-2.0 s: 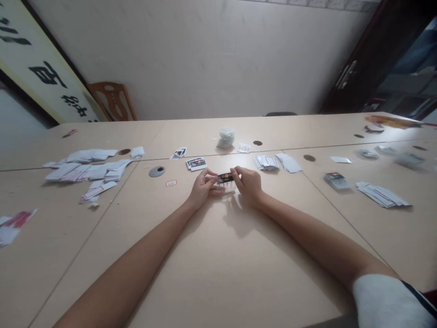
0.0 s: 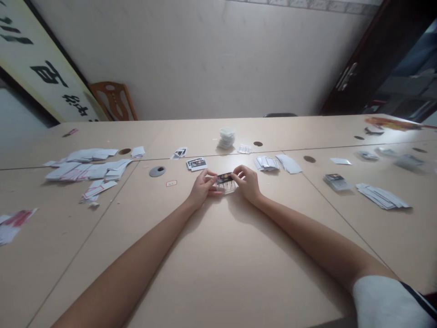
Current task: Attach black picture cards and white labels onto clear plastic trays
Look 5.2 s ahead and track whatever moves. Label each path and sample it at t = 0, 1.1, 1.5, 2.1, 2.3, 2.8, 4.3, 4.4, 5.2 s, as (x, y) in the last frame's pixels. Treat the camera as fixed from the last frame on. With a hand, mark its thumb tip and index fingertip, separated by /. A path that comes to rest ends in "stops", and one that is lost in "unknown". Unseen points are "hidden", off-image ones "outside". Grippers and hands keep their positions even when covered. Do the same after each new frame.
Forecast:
clear plastic tray with black picture card: (225, 182) (226, 182) (224, 180) (226, 177) (227, 176) (321, 158) (336, 178) stops
left hand: (221, 176)/(215, 177) (224, 180)/(216, 177) (221, 181)/(214, 175) (221, 179)/(213, 174) (222, 179)/(215, 172) (221, 177)/(218, 174) (200, 178)/(206, 174) (199, 179)/(205, 174) (203, 181)/(202, 172)
right hand: (233, 174)/(234, 176) (232, 172)/(235, 172) (231, 176)/(232, 172) (218, 184)/(226, 167) (220, 183)/(226, 165) (308, 162)/(325, 151) (240, 159)/(235, 150) (236, 152)/(232, 145) (226, 137)/(225, 138)

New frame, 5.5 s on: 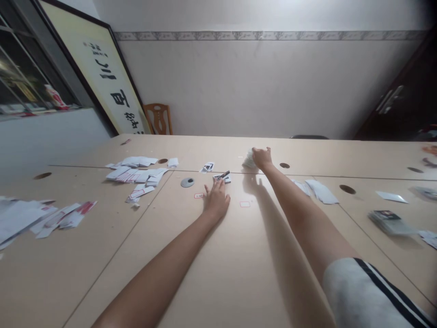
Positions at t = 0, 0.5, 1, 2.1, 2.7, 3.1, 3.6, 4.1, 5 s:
clear plastic tray: (251, 153) (251, 154) (247, 190) (252, 193) (249, 198) (249, 200) (246, 196) (246, 202) (246, 202)
black picture card: (223, 176) (224, 176) (225, 173) (263, 176) (264, 181) (265, 181) (256, 181) (246, 190) (244, 193)
left hand: (227, 195)/(226, 180) (226, 194)/(225, 178) (225, 192)/(227, 176) (243, 202)/(245, 190) (248, 203)/(245, 196) (249, 206)/(247, 194) (245, 199)/(242, 190) (242, 195)/(245, 190) (244, 197)/(246, 197)
right hand: (257, 154)/(253, 154) (258, 153)/(253, 152) (255, 184)/(252, 184) (268, 183)/(267, 187) (270, 186)/(271, 191) (271, 186)/(273, 190) (265, 185)/(264, 189) (251, 194)/(248, 195) (247, 197)/(247, 198)

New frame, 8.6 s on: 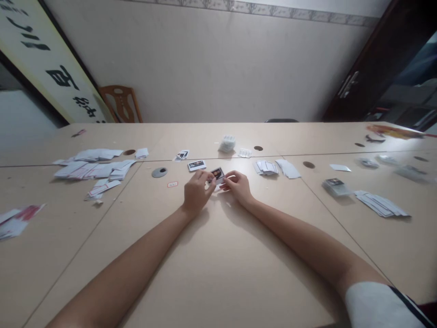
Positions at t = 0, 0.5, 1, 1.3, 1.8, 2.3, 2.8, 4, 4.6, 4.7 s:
black picture card: (217, 174) (214, 175) (210, 176) (210, 176) (209, 175) (208, 174) (208, 174) (207, 174) (210, 172) (213, 172)
white card backing paper: hidden (218, 177) (217, 179) (218, 180) (219, 179) (220, 178) (224, 176) (265, 164) stops
left hand: (214, 179)/(213, 178) (213, 180)/(212, 181) (210, 180)/(211, 178) (208, 180)/(210, 177) (206, 179)/(209, 177) (205, 179)/(207, 177) (206, 177)/(206, 177) (203, 177)/(206, 175) (207, 174)/(207, 174) (209, 175)/(209, 176)
right hand: (223, 178)/(226, 179) (222, 181)/(225, 182) (224, 181)/(226, 181) (226, 181)/(228, 181) (230, 180)/(231, 180) (231, 178)/(232, 178) (234, 176)/(234, 176) (265, 166)/(272, 168) (250, 162)/(251, 159) (237, 164)/(238, 165)

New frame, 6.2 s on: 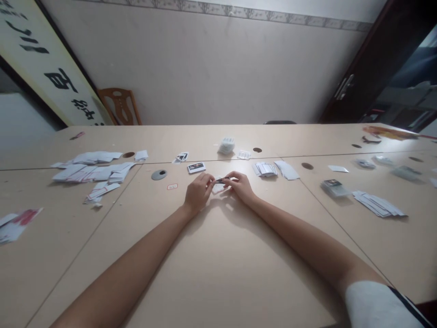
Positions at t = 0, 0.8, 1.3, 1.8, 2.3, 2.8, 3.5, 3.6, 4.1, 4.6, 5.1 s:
black picture card: (220, 180) (230, 172) (241, 159) (240, 159) (230, 162) (234, 163) (233, 164) (232, 164) (235, 162) (232, 162) (229, 158)
left hand: (214, 180)/(214, 183) (217, 184)/(211, 172) (219, 191)/(214, 176) (219, 185)/(215, 173) (221, 183)/(216, 171) (220, 184)/(222, 182) (217, 182)/(219, 185) (213, 178)/(216, 181) (204, 172)/(207, 174) (221, 188)/(223, 176) (217, 185)/(218, 179)
right hand: (222, 180)/(226, 181) (232, 172)/(236, 173) (230, 177)/(240, 161) (229, 177)/(241, 161) (225, 179)/(233, 163) (223, 180)/(235, 163) (222, 182)/(234, 165) (223, 181)/(234, 165) (228, 175)/(234, 164) (227, 175)/(231, 163) (225, 181)/(230, 161)

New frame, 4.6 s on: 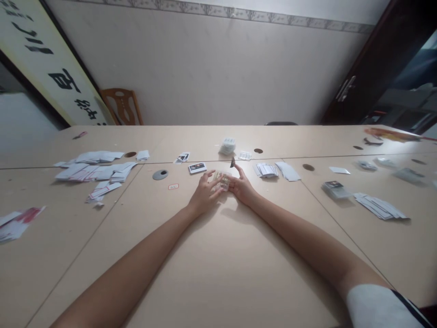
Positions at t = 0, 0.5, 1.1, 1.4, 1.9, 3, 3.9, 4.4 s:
clear plastic tray: (221, 180) (221, 184) (222, 183) (220, 183) (219, 187) (222, 190) stops
black picture card: (233, 162) (231, 159) (232, 158) (236, 163) (219, 182) (222, 183) stops
left hand: (222, 189)/(224, 176) (218, 185)/(220, 179) (222, 184)/(218, 180) (220, 183)/(215, 173) (222, 185)/(214, 176) (219, 178)/(218, 178) stops
right hand: (228, 176)/(233, 164) (226, 182)/(231, 161) (226, 180)/(232, 161) (231, 174)/(237, 165) (225, 180)/(225, 181) (225, 178)/(229, 184) stops

